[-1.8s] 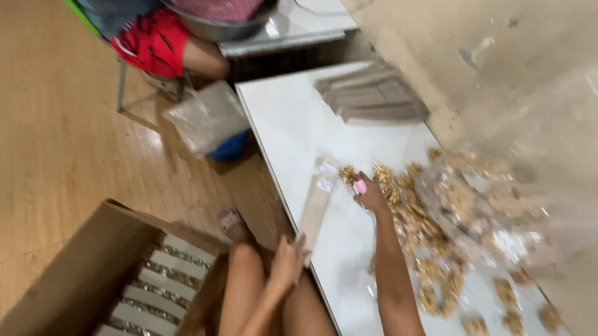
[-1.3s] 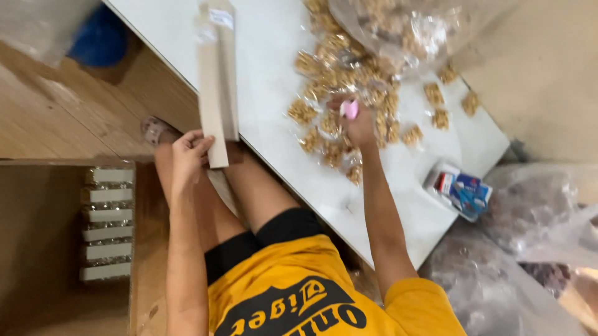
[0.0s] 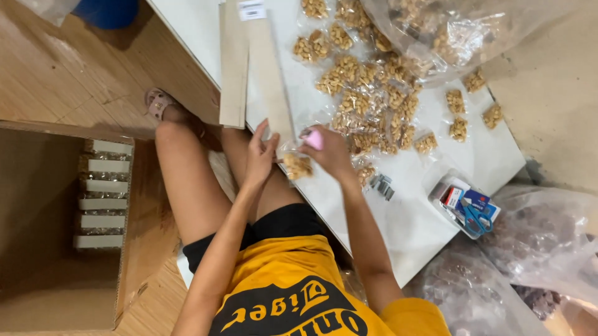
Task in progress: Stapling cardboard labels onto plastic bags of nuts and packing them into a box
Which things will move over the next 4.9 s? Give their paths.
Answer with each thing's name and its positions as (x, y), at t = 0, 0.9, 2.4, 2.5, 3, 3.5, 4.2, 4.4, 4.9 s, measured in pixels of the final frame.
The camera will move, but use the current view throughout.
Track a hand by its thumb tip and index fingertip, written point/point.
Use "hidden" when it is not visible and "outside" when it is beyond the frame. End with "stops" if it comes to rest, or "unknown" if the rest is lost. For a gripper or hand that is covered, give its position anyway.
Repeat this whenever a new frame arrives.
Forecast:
pink stapler: (313, 140) (317, 123) (336, 121) (358, 127) (345, 148) (323, 118) (373, 140) (321, 135) (307, 108)
labeled cardboard strip: (268, 75) (281, 75) (308, 73) (296, 78) (287, 83) (294, 80) (263, 101) (273, 94) (277, 95)
small bag of nuts: (297, 165) hidden (316, 168) (317, 168) hidden hidden hidden hidden hidden
left hand: (273, 137)/(267, 121) (307, 159)/(300, 140) (317, 153)/(313, 167) (313, 153)/(315, 161) (294, 143)/(311, 154) (310, 158)/(311, 161) (290, 149)/(292, 150) (267, 136)/(296, 144) (297, 153)/(297, 160)
right hand: (298, 152)/(304, 133) (303, 116)/(311, 115) (311, 112)/(327, 110) (352, 125)/(365, 119) (326, 164)/(333, 145) (304, 108)/(321, 110) (352, 142)/(359, 134) (305, 142)/(314, 126) (286, 102)/(299, 105)

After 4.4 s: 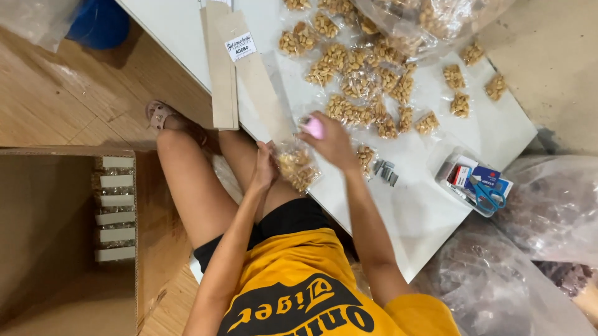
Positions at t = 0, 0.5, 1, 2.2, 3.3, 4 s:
pink stapler: (313, 128) (294, 101) (328, 122) (284, 98) (298, 103) (322, 109)
labeled cardboard strip: (260, 91) (265, 92) (258, 111) (258, 104) (253, 107) (288, 129)
left hand: (257, 135)/(290, 139) (292, 148)/(293, 155) (285, 145)/(283, 142) (285, 138)/(282, 156) (269, 131)/(272, 146) (302, 146)/(301, 155)
right hand: (297, 136)/(305, 119) (271, 99)/(287, 100) (321, 122)/(330, 111) (258, 94)/(276, 96) (282, 105)/(295, 98) (305, 111)/(320, 100)

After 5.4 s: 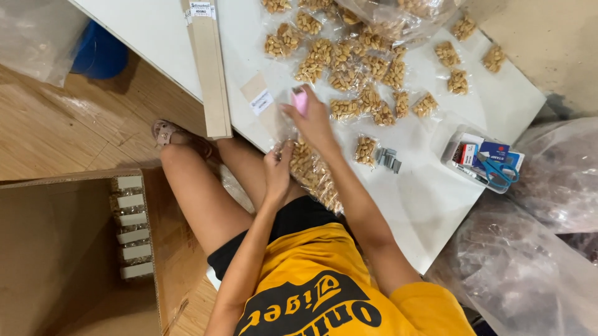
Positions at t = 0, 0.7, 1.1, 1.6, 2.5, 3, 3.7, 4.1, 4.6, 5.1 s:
pink stapler: (300, 101) (283, 132) (274, 100) (347, 96) (353, 101) (387, 93) (350, 127) (353, 132) (361, 138) (311, 125)
labeled cardboard strip: (285, 142) (288, 155) (278, 152) (294, 163) (292, 166) (293, 165) (274, 153) (269, 149) (261, 149) (303, 158)
small bag of nuts: hidden hidden hidden hidden hidden hidden (319, 144) (330, 152) (341, 161) (304, 157)
left hand: (293, 143)/(299, 145) (274, 143)/(283, 152) (277, 140)/(279, 159) (279, 145)/(284, 159) (273, 145)/(278, 161) (277, 145)/(282, 147) (251, 130)/(255, 134) (245, 129)/(247, 137) (240, 131)/(242, 136) (262, 137)/(289, 135)
right hand: (277, 106)/(293, 90) (271, 140)/(274, 125) (249, 102)/(268, 93) (359, 95)/(365, 79) (357, 95)/(354, 91) (368, 98)/(378, 88) (326, 139)/(329, 129) (337, 141)/(337, 131) (348, 149)/(347, 137) (291, 143)/(296, 118)

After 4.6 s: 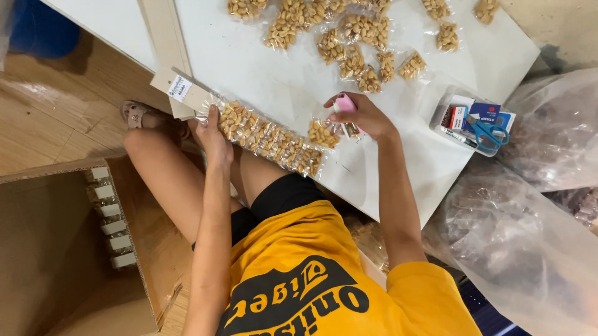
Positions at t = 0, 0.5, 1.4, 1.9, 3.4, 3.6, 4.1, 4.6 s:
pink stapler: (344, 106) (288, 94) (314, 67) (273, 91) (310, 110) (314, 114) (316, 127) (369, 100)
labeled cardboard strip: (238, 124) (281, 132) (283, 140) (280, 146) (65, 244) (78, 228) hidden hidden
small bag of nuts: (323, 133) (283, 131) (271, 128) hidden hidden hidden hidden hidden
left hand: (212, 105)/(215, 111) (232, 111)/(264, 107) (258, 113)/(261, 121) (220, 110)/(247, 106) (62, 245)/(74, 237) (69, 231)/(76, 223) (124, 134)/(132, 129) (172, 91)/(174, 100)
right hand: (330, 120)/(329, 106) (267, 116)/(271, 88) (318, 62)/(319, 54) (251, 104)/(258, 90) (302, 83)/(298, 91) (308, 87)/(303, 93) (315, 104)/(312, 108) (356, 101)/(360, 97)

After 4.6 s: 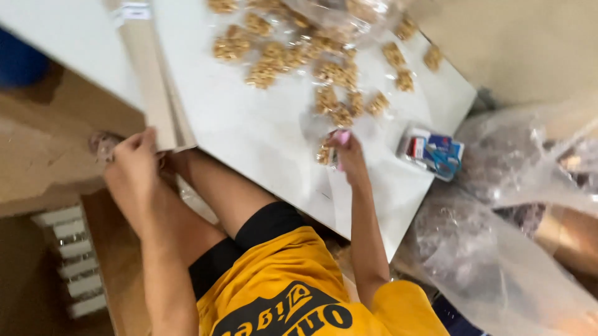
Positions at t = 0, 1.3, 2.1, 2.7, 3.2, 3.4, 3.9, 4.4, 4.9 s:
pink stapler: (341, 138) (293, 140) (344, 104) (304, 135) (298, 167) (279, 158) (282, 123) (324, 137) (274, 138)
labeled cardboard strip: (149, 75) (229, 90) (220, 95) (187, 100) (197, 98) (216, 89) (231, 85) (206, 98) (221, 84)
small bag of nuts: (326, 152) (267, 173) (264, 174) (246, 172) (248, 169) hidden hidden hidden hidden
small bag of nuts: (325, 99) (325, 99) (325, 99) (325, 99) (278, 167) (253, 172) (270, 171) (270, 174) hidden
small bag of nuts: (342, 115) (342, 115) (342, 115) (342, 115) (342, 115) (342, 115) (342, 115) (334, 121) (265, 169)
left hand: (154, 131)/(154, 139) (269, 162)/(238, 132) (258, 155)/(262, 159) (238, 152)/(240, 159) (238, 153)/(242, 155) (236, 147)/(248, 154) (272, 160)/(266, 177) (266, 153)/(263, 167) (245, 155)/(261, 163)
right hand: (330, 139)/(332, 135) (275, 138)/(286, 138) (326, 111)/(345, 100) (307, 123)/(295, 118) (286, 184)/(289, 174) (270, 173)/(271, 163) (256, 121)/(274, 112) (334, 141)/(331, 128) (262, 150)/(266, 133)

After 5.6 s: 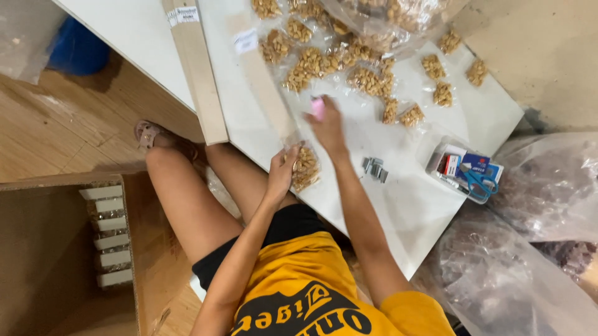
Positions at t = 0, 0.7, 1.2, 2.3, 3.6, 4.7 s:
pink stapler: (318, 109) (312, 126) (291, 107) (316, 112) (302, 160) (414, 119)
labeled cardboard strip: (265, 89) (249, 96) (259, 97) (260, 109) (260, 115) (250, 130)
small bag of nuts: (390, 110) (390, 110) (390, 110) (297, 157) hidden hidden
left hand: (298, 149)/(304, 146) (246, 150)/(279, 146) (290, 148)/(294, 164) (289, 144)/(291, 163) (250, 132)/(281, 136) (261, 134)/(267, 143)
right hand: (301, 114)/(318, 96) (295, 134)/(304, 117) (274, 103)/(283, 107) (293, 111)/(313, 100) (292, 152)/(294, 151) (418, 132)/(426, 116)

